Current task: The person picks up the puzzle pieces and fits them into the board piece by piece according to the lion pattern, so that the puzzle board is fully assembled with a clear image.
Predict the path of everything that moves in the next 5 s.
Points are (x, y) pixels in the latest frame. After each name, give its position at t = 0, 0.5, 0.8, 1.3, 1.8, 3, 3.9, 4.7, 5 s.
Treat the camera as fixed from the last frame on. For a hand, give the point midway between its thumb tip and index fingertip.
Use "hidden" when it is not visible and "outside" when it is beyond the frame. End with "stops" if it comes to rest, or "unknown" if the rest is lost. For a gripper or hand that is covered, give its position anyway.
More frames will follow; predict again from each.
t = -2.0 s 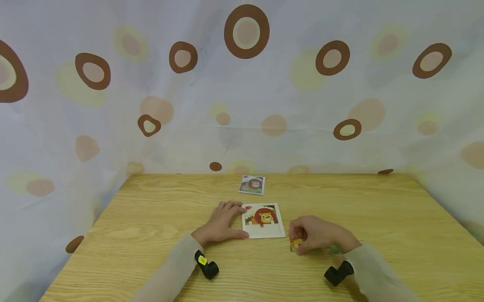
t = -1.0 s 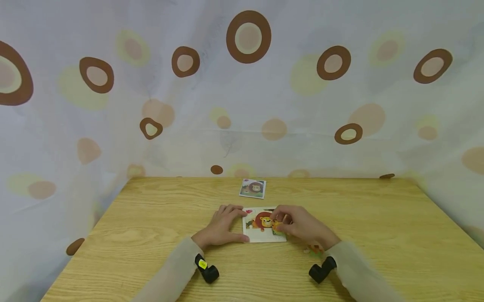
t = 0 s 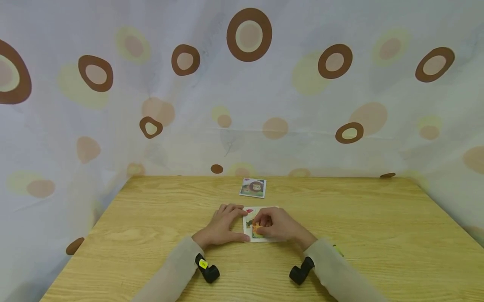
green and orange puzzle piece: (316, 248) (316, 248) (316, 248) (316, 248) (316, 248) (316, 248) (316, 248) (312, 248) (298, 238)
right hand: (259, 225) (257, 225) (255, 225) (255, 225) (256, 227) (258, 231) (293, 227) (313, 245) (302, 232)

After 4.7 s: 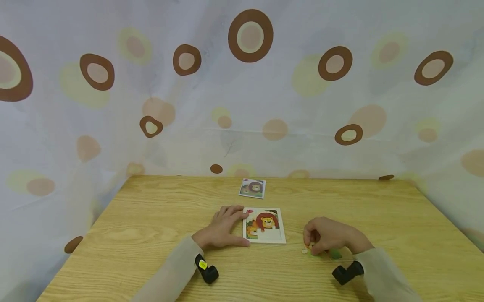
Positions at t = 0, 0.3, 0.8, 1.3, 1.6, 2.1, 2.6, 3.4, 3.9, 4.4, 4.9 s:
green and orange puzzle piece: (311, 248) (298, 238) (280, 227) (268, 229) (265, 233) stops
right hand: (312, 245) (301, 232) (284, 221) (271, 223) (268, 225) (266, 226) (267, 227) (267, 228) (267, 228) (263, 228) (260, 234)

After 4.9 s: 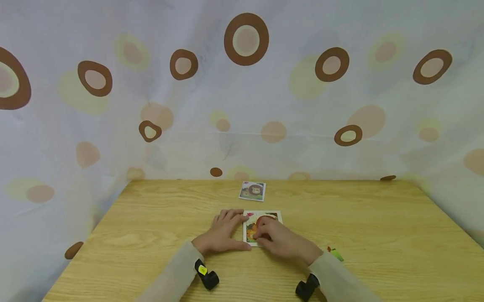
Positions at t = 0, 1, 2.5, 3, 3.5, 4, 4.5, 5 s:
green and red corner puzzle piece: (335, 254) (335, 254) (330, 248) (307, 238) (290, 234) (278, 235) stops
right hand: (260, 238) (297, 232) (330, 245) (308, 230) (290, 227) (279, 227) stops

